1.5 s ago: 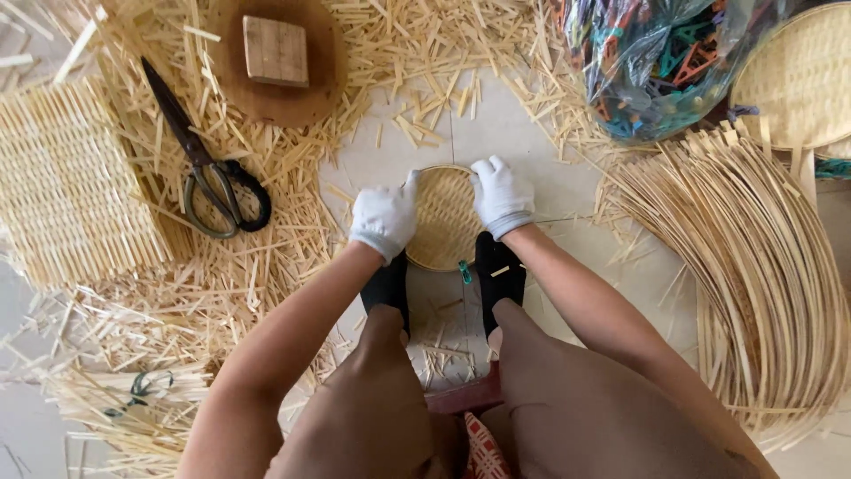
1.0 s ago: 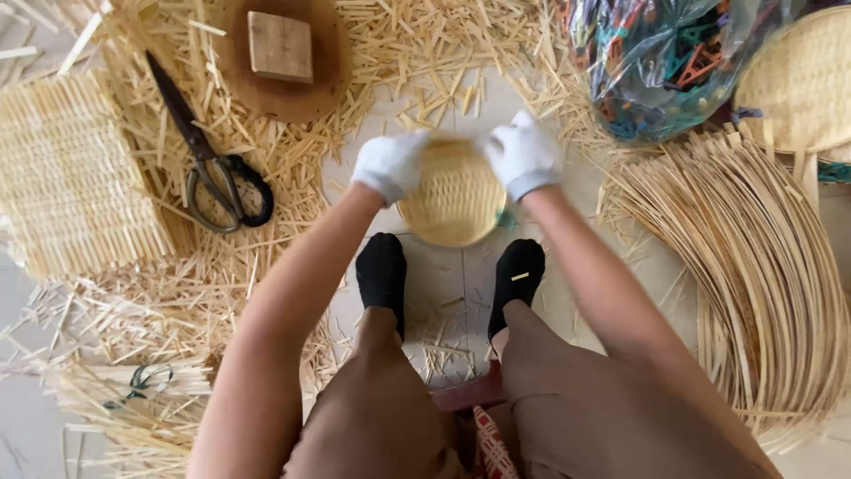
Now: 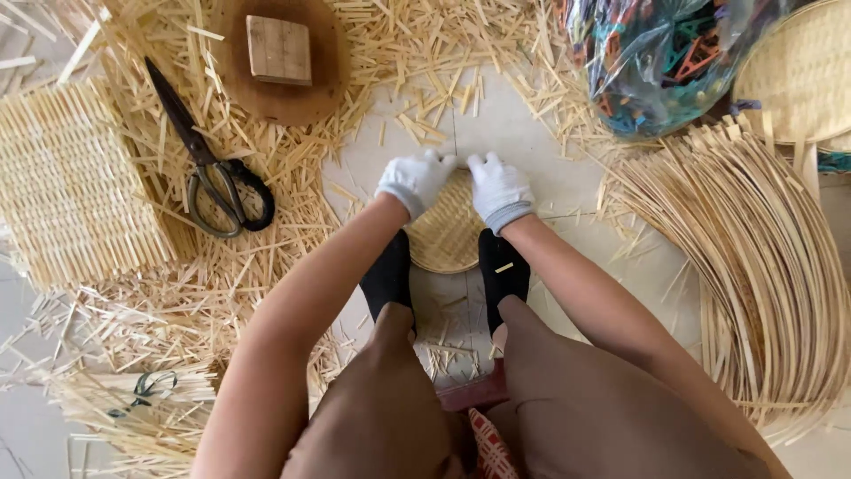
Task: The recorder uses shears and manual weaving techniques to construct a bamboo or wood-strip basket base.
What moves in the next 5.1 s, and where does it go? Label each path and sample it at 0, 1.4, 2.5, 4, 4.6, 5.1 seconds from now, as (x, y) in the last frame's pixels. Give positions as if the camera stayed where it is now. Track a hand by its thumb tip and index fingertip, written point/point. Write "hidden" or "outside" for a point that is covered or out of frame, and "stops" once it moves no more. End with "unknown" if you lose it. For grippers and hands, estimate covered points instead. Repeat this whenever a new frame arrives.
small round woven bamboo tray: (447, 221) (444, 225) (444, 223) hidden hidden outside
square woven bamboo mat: (73, 184) (73, 184) (73, 184) (55, 186) (365, 133) (433, 219)
left hand: (435, 173)/(446, 159) (402, 208)/(419, 173) (406, 193)/(416, 168) (118, 251)/(122, 260) (351, 215)/(348, 215) (318, 100)/(274, 24)
right hand: (474, 176)/(475, 166) (449, 169)/(457, 170) (457, 173)/(452, 160) (772, 120)/(767, 125) (490, 204)/(452, 130) (486, 217)/(498, 204)

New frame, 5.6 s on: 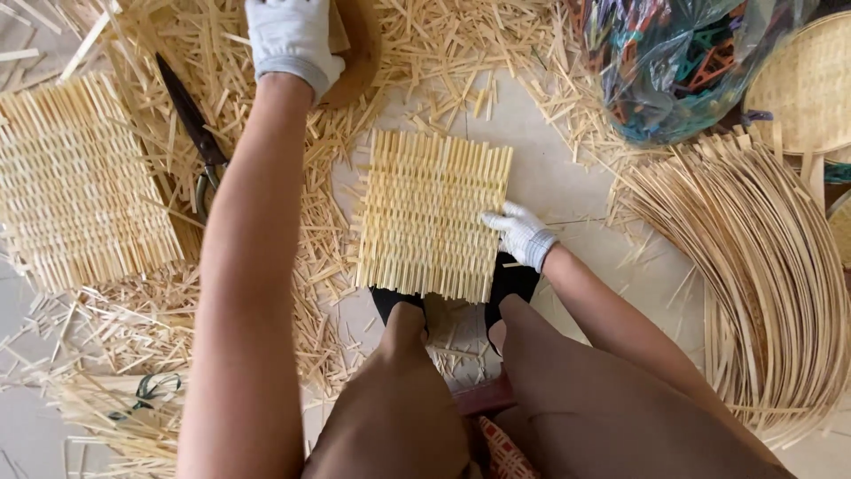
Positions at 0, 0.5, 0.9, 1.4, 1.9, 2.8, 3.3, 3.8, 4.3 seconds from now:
square woven bamboo mat: (432, 216) (432, 197) (431, 197) (430, 200) (438, 201) (433, 196) (429, 197) (435, 197) (406, 202)
round wooden mold with block handle: (326, 40) (439, 195) (440, 195) (440, 198) (445, 199) (440, 203) (439, 202) (439, 204) hidden
thin bamboo strip: hidden hidden hidden hidden hidden (209, 211) (347, 181) hidden hidden
left hand: (336, 59)/outside (451, 218)/(442, 165) (456, 220)/(445, 162) (456, 221)/(443, 164) (456, 222)/(431, 159) (218, 241)/(223, 242) (364, 262)/(360, 263) (128, 373)/(144, 378) (154, 334)/(134, 321)
right hand: (486, 216)/(486, 204) (493, 204)/(485, 195) (488, 205)/(481, 198) (491, 209)/(491, 197) (472, 200)/(461, 190) (477, 201)/(468, 186) (476, 201)/(466, 187) (478, 201)/(466, 189) (443, 218)/(418, 215)

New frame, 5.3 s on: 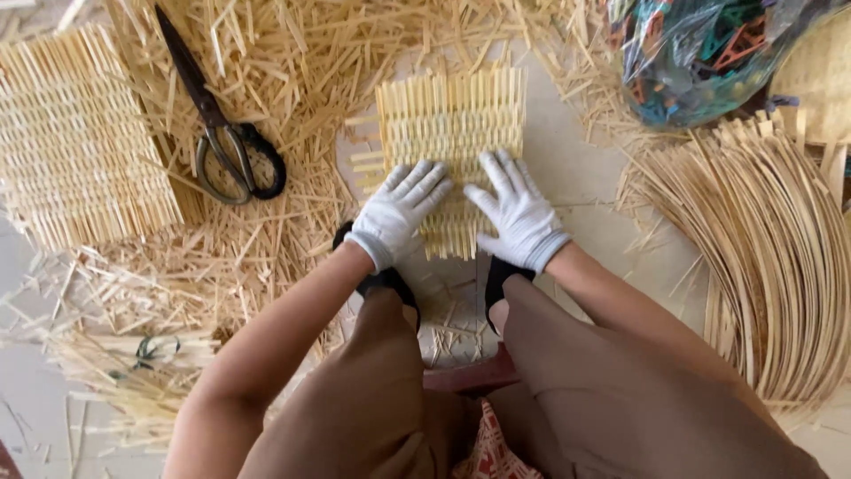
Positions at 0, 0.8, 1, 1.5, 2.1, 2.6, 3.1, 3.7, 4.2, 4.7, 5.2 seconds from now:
square woven bamboo mat: (449, 162) (453, 164) (452, 157) (450, 155) (450, 158) (448, 153) (450, 151) (453, 128) (458, 142) stops
left hand: (421, 233)/(448, 176) (422, 170)/(438, 166) (412, 143)/(416, 81) (413, 136)/(420, 85) (418, 137)/(402, 84) (416, 135)/(399, 88) (410, 132)/(397, 79) (467, 221)/(468, 148) (442, 198)/(475, 164) (470, 221)/(474, 160) (428, 155)/(398, 122)
right hand: (478, 232)/(471, 180) (477, 173)/(472, 112) (482, 169)/(489, 78) (481, 173)/(478, 88) (480, 171)/(493, 81) (480, 173)/(496, 87) (479, 168)/(498, 87) (474, 192)/(485, 136) (446, 152)/(460, 91) (448, 114)/(463, 65) (490, 151)/(525, 138)

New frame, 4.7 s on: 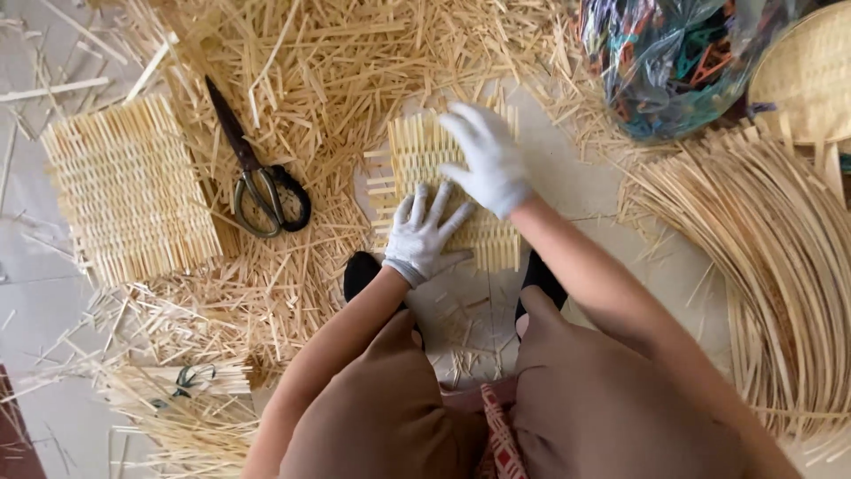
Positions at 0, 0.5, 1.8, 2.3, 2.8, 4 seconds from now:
left hand: (470, 260)/(470, 205) (430, 204)/(402, 178) (437, 220)/(447, 197) (446, 220)/(449, 197) (444, 221)/(449, 198) (436, 203)/(440, 194)
right hand: (443, 168)/(452, 128) (485, 197)/(515, 185) outside outside unknown

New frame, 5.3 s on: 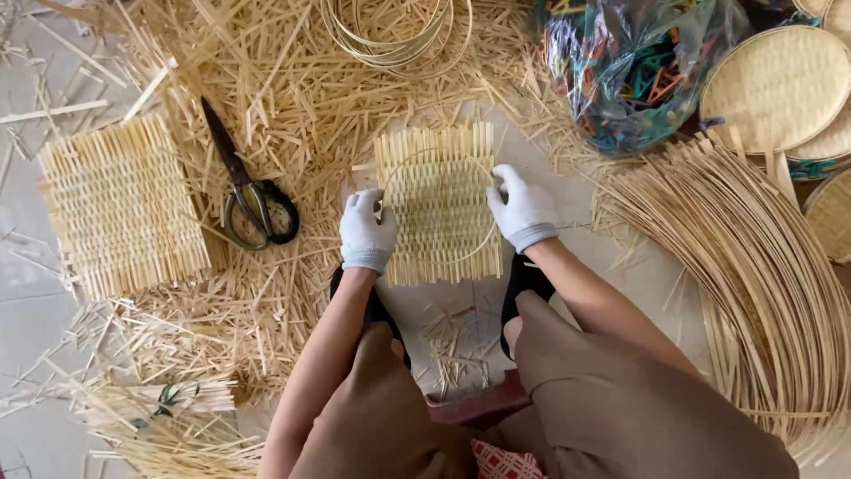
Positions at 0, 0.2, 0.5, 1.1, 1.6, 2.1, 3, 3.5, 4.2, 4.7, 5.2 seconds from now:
square woven bamboo mat: (439, 204) (439, 204) (437, 203) (436, 201) (448, 239) (449, 238) (451, 244) (450, 247) (450, 251) (445, 255) (458, 251)
single bamboo hoop: (439, 206) (438, 205) (438, 206) (438, 203) (450, 242) (451, 240) (451, 238) (450, 238) (450, 244) (446, 247) (458, 251)
left hand: (385, 206)/(380, 189) (385, 208)/(381, 188) (387, 210)/(383, 191) (385, 211)/(383, 183) (401, 241)/(398, 217) (403, 241)/(398, 219) (451, 192)/(456, 185) (445, 190)/(449, 188) (413, 217)/(414, 203) (408, 211)/(413, 209) (467, 317)/(473, 317)
right hand: (490, 190)/(494, 175) (488, 189)/(490, 175) (485, 190)/(487, 175) (486, 188)/(487, 169) (500, 228)/(504, 209) (496, 221)/(497, 210) (465, 193)/(472, 184) (460, 184)/(461, 189) (423, 195)/(430, 196) (419, 192)/(430, 198) (393, 241)/(412, 235)

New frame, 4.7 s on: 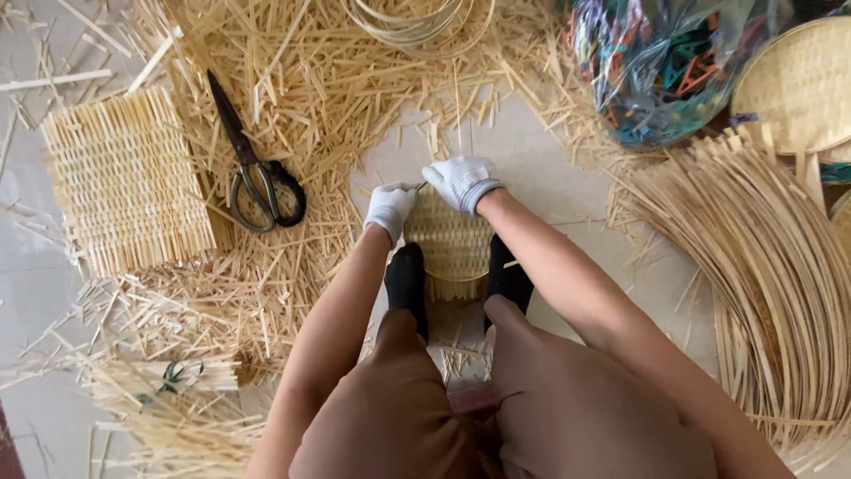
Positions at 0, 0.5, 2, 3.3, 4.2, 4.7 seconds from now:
square woven bamboo mat: (449, 237) (462, 233) (456, 235) (460, 236) (475, 189) (471, 204)
round wooden mold with block handle: hidden hidden hidden hidden (462, 168) (471, 197)
single bamboo hoop: (451, 229) (462, 233) (456, 230) (460, 235) (466, 223) (470, 214)
left hand: (414, 190)/(419, 189) (468, 300)/(474, 301) (437, 197)/(451, 180) (426, 202)/(423, 199) (461, 211)/(460, 183) (437, 220)/(443, 206)
right hand: (425, 170)/(436, 177) (396, 219)/(416, 214) (475, 195)/(464, 183) (459, 170)/(464, 174) (510, 192)/(515, 148) (493, 237)/(488, 221)

